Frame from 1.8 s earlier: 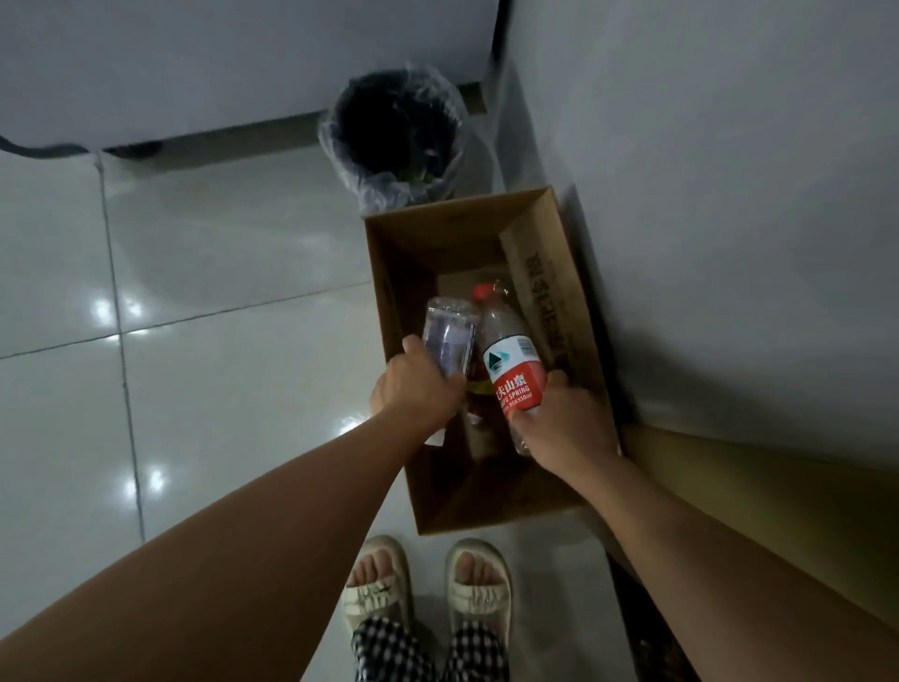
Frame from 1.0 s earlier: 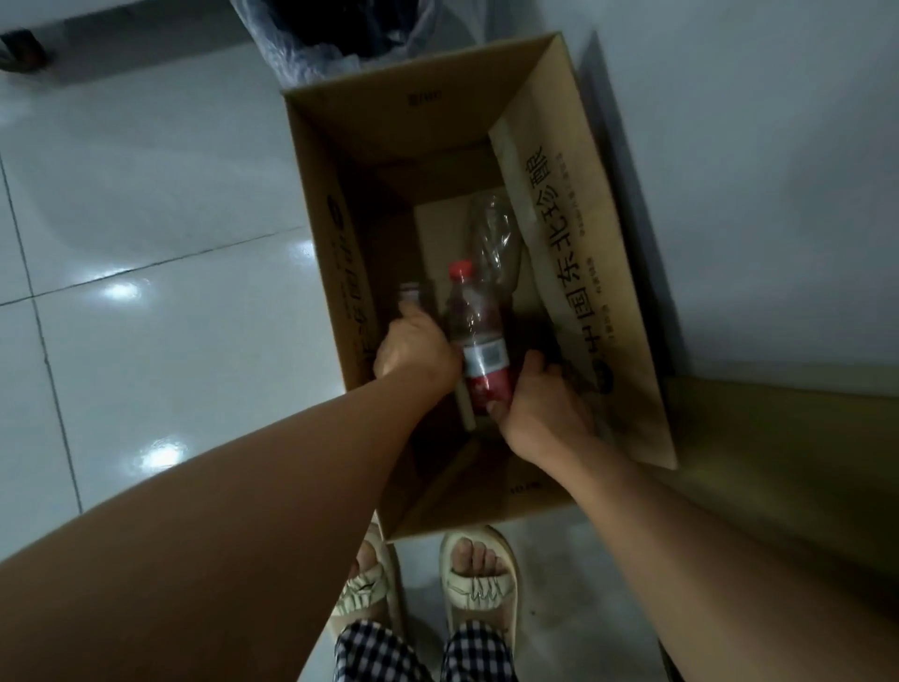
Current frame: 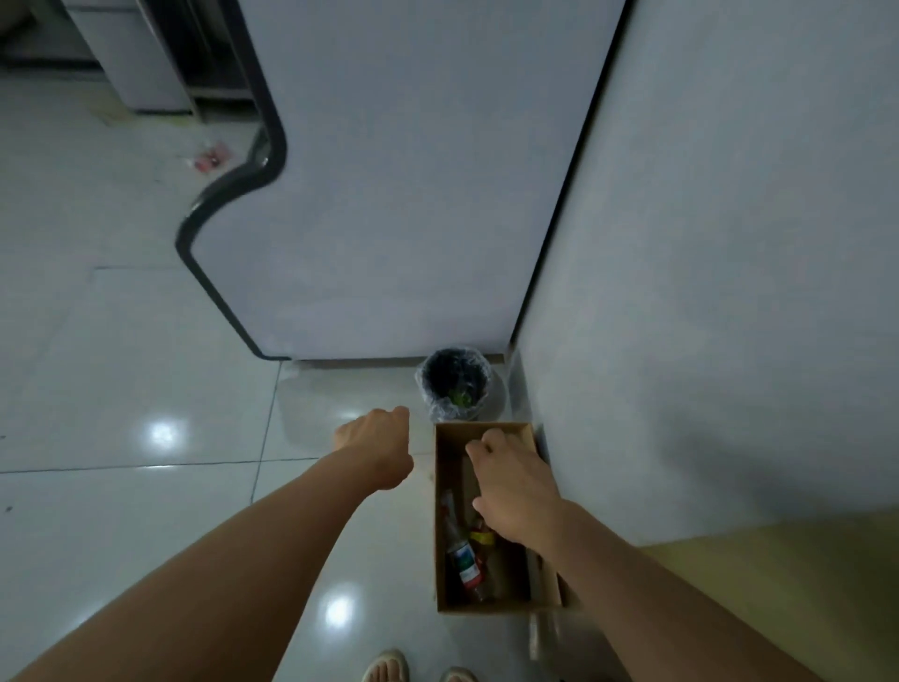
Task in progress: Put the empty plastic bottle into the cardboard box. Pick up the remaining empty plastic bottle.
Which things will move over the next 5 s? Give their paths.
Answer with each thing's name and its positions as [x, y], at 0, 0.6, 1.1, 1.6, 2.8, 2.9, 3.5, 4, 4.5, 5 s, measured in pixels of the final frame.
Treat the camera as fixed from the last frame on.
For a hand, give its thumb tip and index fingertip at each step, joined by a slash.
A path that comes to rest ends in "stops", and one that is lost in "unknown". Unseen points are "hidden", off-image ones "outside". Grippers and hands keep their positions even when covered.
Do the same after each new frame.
left hand: [404, 446]/[401, 415] [109, 470]/[108, 420] outside outside outside outside outside outside outside outside
right hand: [471, 489]/[464, 444] [291, 453]/[282, 401] outside outside outside outside outside outside outside outside

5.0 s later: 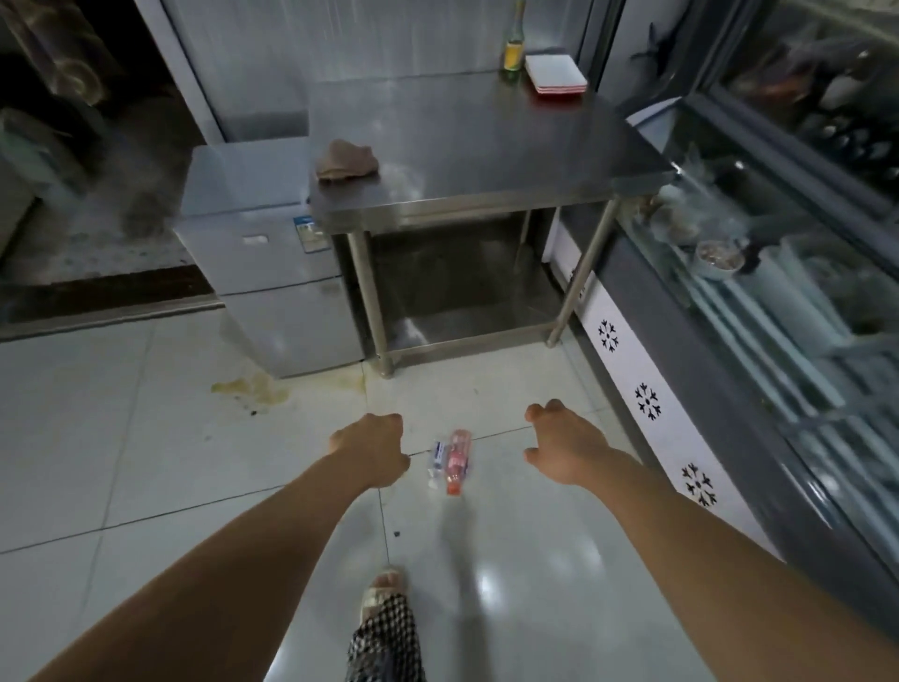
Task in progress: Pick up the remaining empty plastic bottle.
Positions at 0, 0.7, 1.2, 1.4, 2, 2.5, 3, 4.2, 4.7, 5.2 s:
small clear bottle with blue-white label: [437, 461] [437, 461] [437, 461] [439, 460] [438, 461] [448, 394] [488, 286] [729, 474] hidden hidden
pink plastic bottle with red cap: [458, 460] [458, 460] [458, 460] [458, 460] [467, 462] [498, 394] [559, 279] outside hidden hidden
left hand: [406, 449]/[397, 425] [420, 436]/[414, 423] [440, 461]/[429, 451] [445, 460]/[432, 449] [444, 465]/[427, 452] [451, 405]/[441, 382] [481, 302]/[475, 266] [650, 491]/[756, 402] unknown
right hand: [524, 444]/[530, 414] [466, 450]/[477, 434] [454, 460]/[469, 452] [451, 459]/[469, 453] [456, 459]/[474, 456] [489, 395]/[510, 384] [547, 284]/[572, 264] outside unknown

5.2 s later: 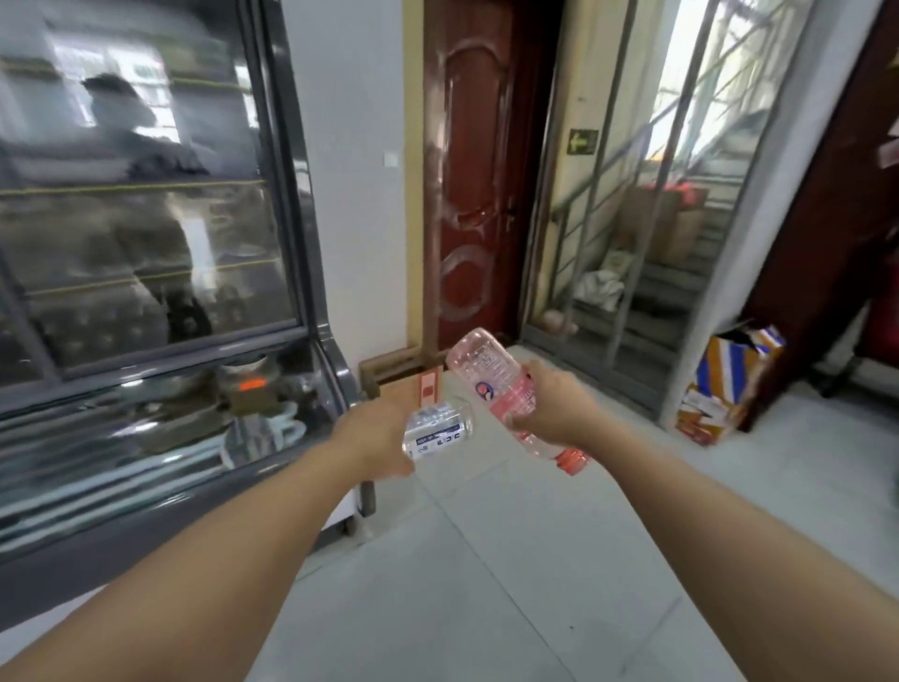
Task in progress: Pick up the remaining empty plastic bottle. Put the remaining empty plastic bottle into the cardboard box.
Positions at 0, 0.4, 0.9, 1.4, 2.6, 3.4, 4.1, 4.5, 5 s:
small clear bottle with blue-white label: [426, 435] [520, 347] [588, 299] [571, 262] [470, 243] [406, 269] [413, 324] [408, 365] [407, 388]
pink plastic bottle with red cap: [510, 397] [592, 324] [640, 280] [612, 245] [486, 227] [404, 255] [409, 313] [409, 356] [411, 379]
left hand: [410, 463]/[410, 414] [510, 364]/[509, 332] [580, 309]/[578, 289] [566, 270]/[562, 255] [474, 246]/[463, 238] [415, 270]/[400, 270] [419, 320]/[413, 329] [412, 361]/[409, 370] [411, 384]/[407, 395]
right hand: [506, 419]/[520, 372] [584, 339]/[599, 310] [636, 290]/[644, 268] [611, 252]/[613, 236] [491, 229]/[485, 223] [412, 255]/[400, 251] [414, 312]/[403, 313] [412, 356]/[404, 357] [415, 379]/[406, 379]

